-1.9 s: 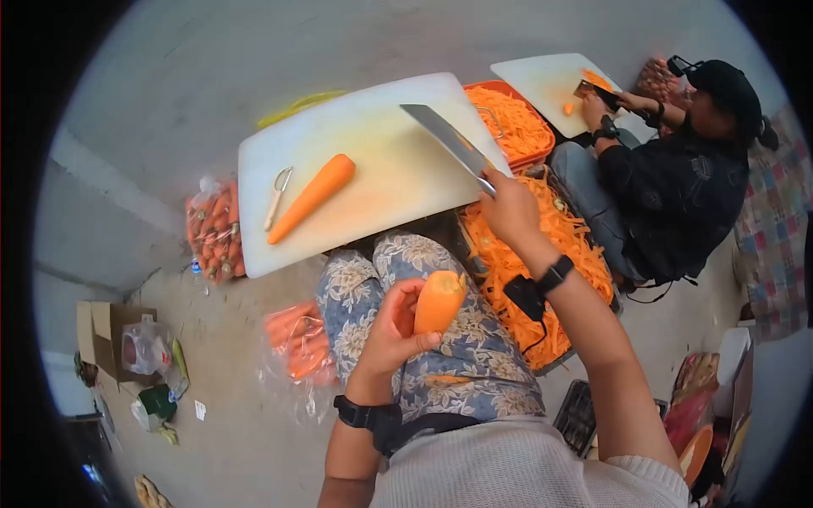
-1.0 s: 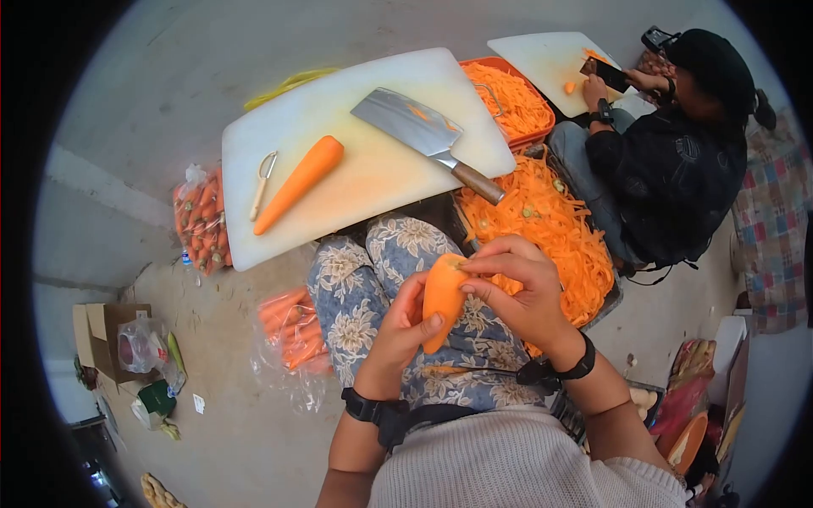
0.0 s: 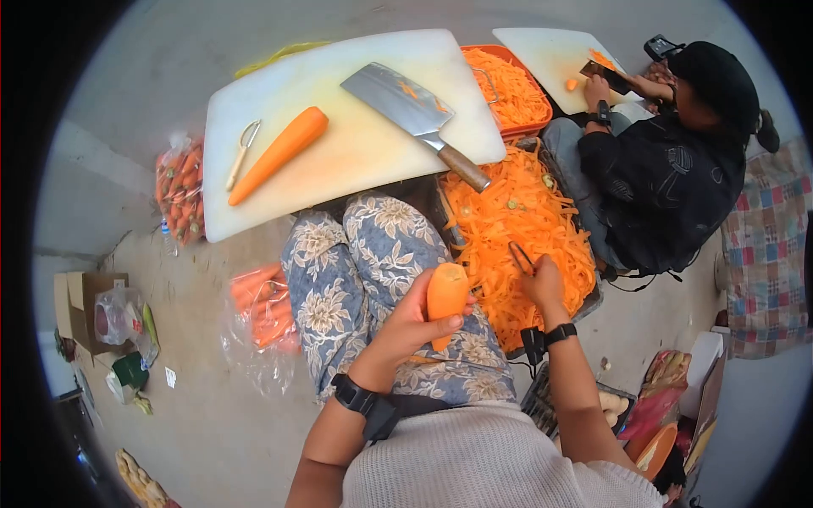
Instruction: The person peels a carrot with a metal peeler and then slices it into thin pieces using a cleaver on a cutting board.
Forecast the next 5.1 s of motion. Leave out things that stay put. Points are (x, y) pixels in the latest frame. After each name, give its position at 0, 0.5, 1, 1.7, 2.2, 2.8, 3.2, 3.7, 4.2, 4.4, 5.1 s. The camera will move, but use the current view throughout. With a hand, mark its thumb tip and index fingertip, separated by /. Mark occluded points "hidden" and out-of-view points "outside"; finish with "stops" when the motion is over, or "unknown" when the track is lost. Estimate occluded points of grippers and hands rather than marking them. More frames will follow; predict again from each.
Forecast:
smaller peeled carrot: (446, 300) (479, 297) (476, 302) (487, 331) (465, 306) (478, 322) (463, 330) (462, 312) (471, 316) (474, 316) (459, 316)
metal loop peeler: (523, 260) (570, 263) (552, 263) (528, 243) (530, 261) (504, 256) (545, 248) (506, 261) (492, 254) (496, 256) (505, 258)
left hand: (461, 317)/(454, 270) (502, 325)/(485, 278) (497, 327)/(480, 283) (483, 347)/(486, 310) (483, 331)/(472, 289) (482, 342)/(483, 310) (469, 351)/(476, 322) (482, 338)/(476, 294) (485, 342)/(487, 310) (484, 342)/(487, 314) (483, 350)/(484, 301)
right hand: (531, 269)/(539, 265) (545, 265)/(565, 267) (522, 263)/(547, 266) (512, 243)/(526, 247) (507, 255)/(525, 259) (482, 256)/(498, 264) (528, 241)/(534, 253) (482, 263)/(497, 270) (471, 256)/(489, 266) (475, 256)/(493, 265) (486, 260)/(505, 269)

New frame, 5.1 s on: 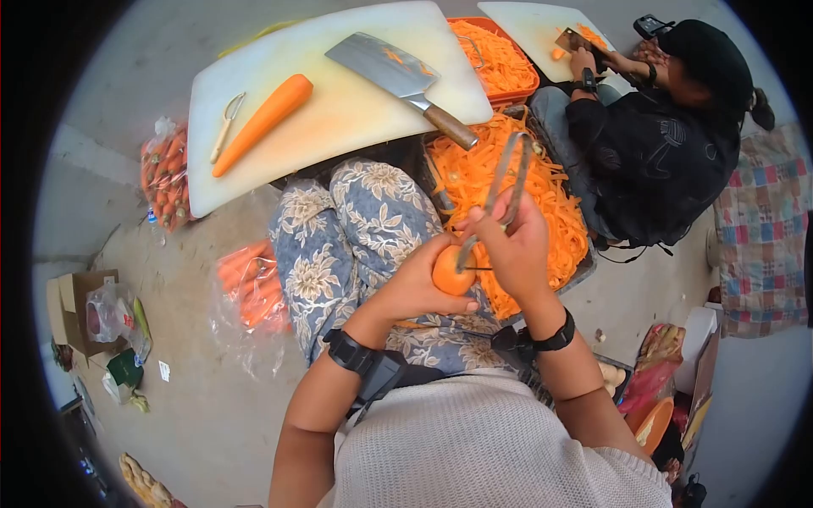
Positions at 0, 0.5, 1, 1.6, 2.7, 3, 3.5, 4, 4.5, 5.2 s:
smaller peeled carrot: (452, 271) (466, 280) (471, 285) (464, 286) (468, 311) (465, 296) (462, 292) (438, 287) (454, 300) (461, 265)
metal loop peeler: (498, 203) (484, 204) (480, 220) (553, 199) (552, 193) (518, 220) (473, 226) (575, 207) (454, 231) (497, 227)
left hand: (479, 304)/(477, 255) (486, 307)/(486, 265) (478, 309)/(481, 284) (472, 318)/(478, 281) (471, 333)/(478, 312) (473, 325)/(478, 301) (470, 320)/(479, 290) (456, 320)/(456, 291) (475, 323)/(482, 281) (465, 309)/(461, 268)
right hand: (478, 205)/(498, 215) (455, 217)/(481, 222) (457, 232)/(480, 235) (538, 195)/(544, 207) (534, 191)/(543, 204) (492, 226)/(511, 230) (457, 236)/(475, 239) (557, 203)/(565, 213) (433, 253)/(459, 251) (478, 252)/(480, 236)

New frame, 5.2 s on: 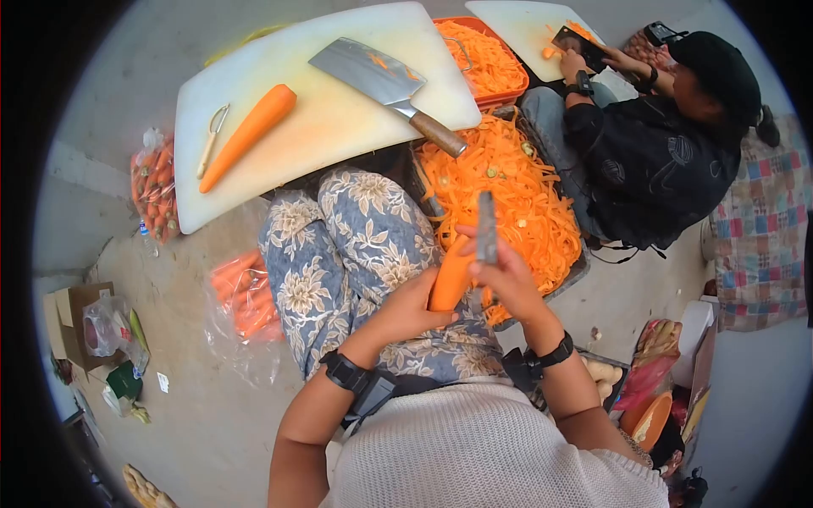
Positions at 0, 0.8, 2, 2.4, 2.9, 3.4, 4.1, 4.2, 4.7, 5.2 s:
smaller peeled carrot: (452, 273) (491, 181) stops
long thick peeled carrot: (250, 133) (250, 133) (448, 278) (428, 294) (427, 290) (429, 286) (433, 284) (435, 284) (438, 280) (447, 287)
metal loop peeler: (486, 237) (547, 222) (552, 228) (523, 257) (476, 247) (473, 230) (491, 232) (492, 234) (486, 226) (491, 208)
left hand: (457, 320)/(452, 278) (342, 206)/(330, 182) (465, 284)/(450, 221) (473, 331)/(450, 253) (457, 320)/(440, 250) (458, 314)/(443, 252) (462, 307)/(449, 254) (462, 305)/(449, 254) (462, 308)/(448, 252) (464, 318)/(451, 251)
right hand: (468, 264)/(469, 247) (557, 198)/(549, 202) (507, 223)/(538, 232) (479, 244)/(516, 255) (431, 253)/(464, 257) (447, 233)/(462, 244) (468, 224)/(476, 241) (473, 226)/(481, 243) (476, 216)/(479, 240) (476, 199)/(483, 220)

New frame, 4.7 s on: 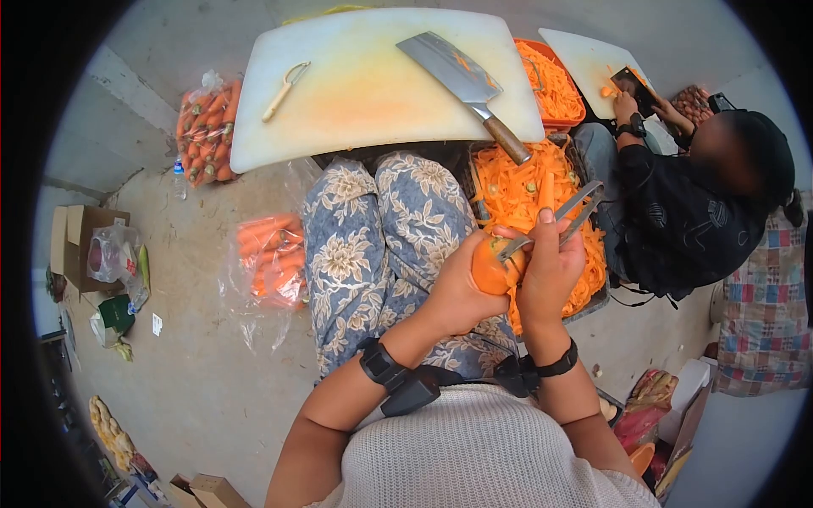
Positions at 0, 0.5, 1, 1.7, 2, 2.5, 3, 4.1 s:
long thick peeled carrot: (495, 267) (501, 275) (494, 269) (485, 262) (488, 267) (502, 285) (501, 297) (498, 287)
metal loop peeler: (554, 222) (557, 210) (592, 223) (548, 218) (552, 219) (551, 225) (537, 233) (547, 217)
left hand: (508, 299)/(506, 244) (508, 310)/(508, 245) (514, 300)/(504, 253) (507, 298)/(502, 238) (507, 303)/(504, 246) (512, 318)/(524, 270) (506, 333)/(523, 288) (506, 318)/(508, 252)
right hand: (548, 212)/(544, 235) (547, 199)/(547, 220) (579, 212)/(582, 225) (532, 213)/(536, 222) (534, 214)/(539, 225) (526, 227)/(540, 237) (516, 242)/(534, 249) (516, 222)/(530, 231)

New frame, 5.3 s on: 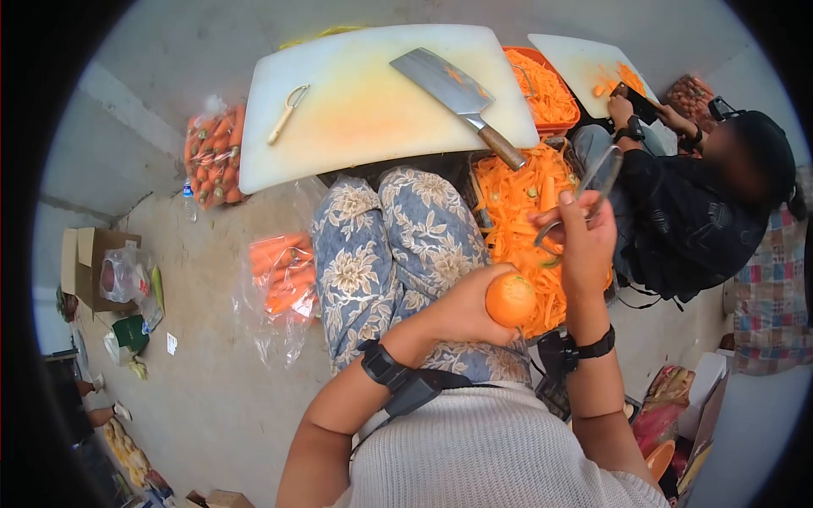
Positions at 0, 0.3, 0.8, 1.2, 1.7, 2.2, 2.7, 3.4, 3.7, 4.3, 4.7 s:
long thick peeled carrot: (511, 300) (513, 296) (508, 292) (502, 293) (507, 305) (508, 315) (516, 330) (498, 276) (499, 269) (490, 290) (495, 304)
metal loop peeler: (583, 199) (598, 217) (542, 226) (523, 228) (513, 233) (505, 242) (517, 223) (567, 215) (556, 212) (514, 223) (506, 232)
left hand: (514, 336)/(525, 288) (523, 329)/(520, 274) (527, 322)/(529, 264) (518, 321)/(521, 266) (517, 333)/(521, 297) (510, 348)/(522, 312) (512, 365)/(537, 323) (515, 316)/(507, 253) (522, 299)/(512, 238) (508, 319)/(507, 251) (504, 337)/(516, 276)
right hand: (565, 193)/(573, 203) (586, 212)/(587, 220) (522, 225)/(527, 238) (509, 222)/(512, 239) (498, 232)/(507, 248) (490, 242)/(495, 253) (498, 230)/(505, 252) (563, 201)/(554, 220) (534, 206)/(536, 222) (500, 215)/(501, 233) (491, 227)/(496, 250)

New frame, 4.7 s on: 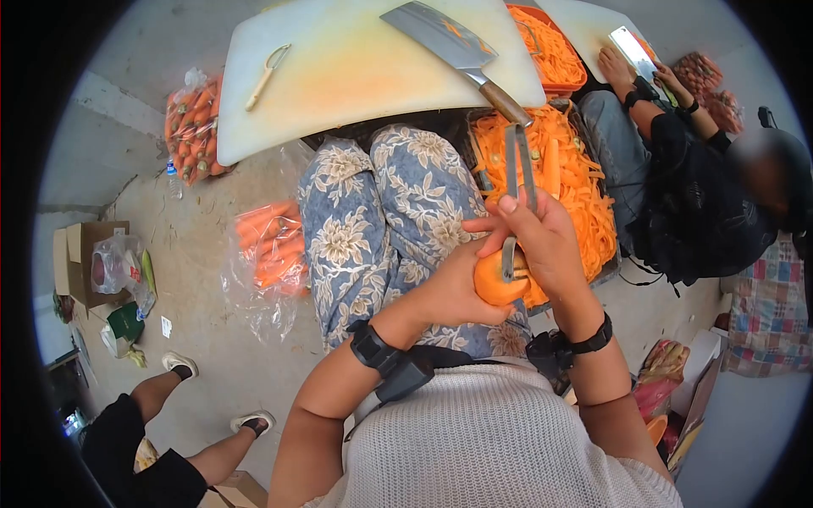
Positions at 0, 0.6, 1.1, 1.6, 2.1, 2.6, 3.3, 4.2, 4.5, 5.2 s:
long thick peeled carrot: (500, 278) (503, 296) (514, 274) (502, 275) (511, 292) (515, 294) (507, 256) (509, 259) (514, 252) (499, 225)
metal loop peeler: (517, 201) (492, 224) (535, 190) (500, 200) (493, 221) (498, 226) (563, 179) (522, 176) (522, 168) (610, 183)
left hand: (509, 316)/(523, 248) (501, 334)/(521, 294) (516, 311)/(524, 250) (520, 312)/(516, 251) (516, 327)/(527, 283) (514, 331)/(528, 287) (528, 286)/(526, 219) (515, 296)/(529, 244) (514, 294)/(529, 246) (521, 256)/(513, 187)
right hand: (500, 194)/(504, 220) (476, 233)/(479, 240) (518, 184)/(522, 204) (483, 199)/(490, 216) (477, 231)/(489, 240) (477, 236)/(498, 246) (538, 173)/(542, 192) (504, 169)/(512, 190) (503, 160)/(514, 191) (595, 174)/(604, 188)

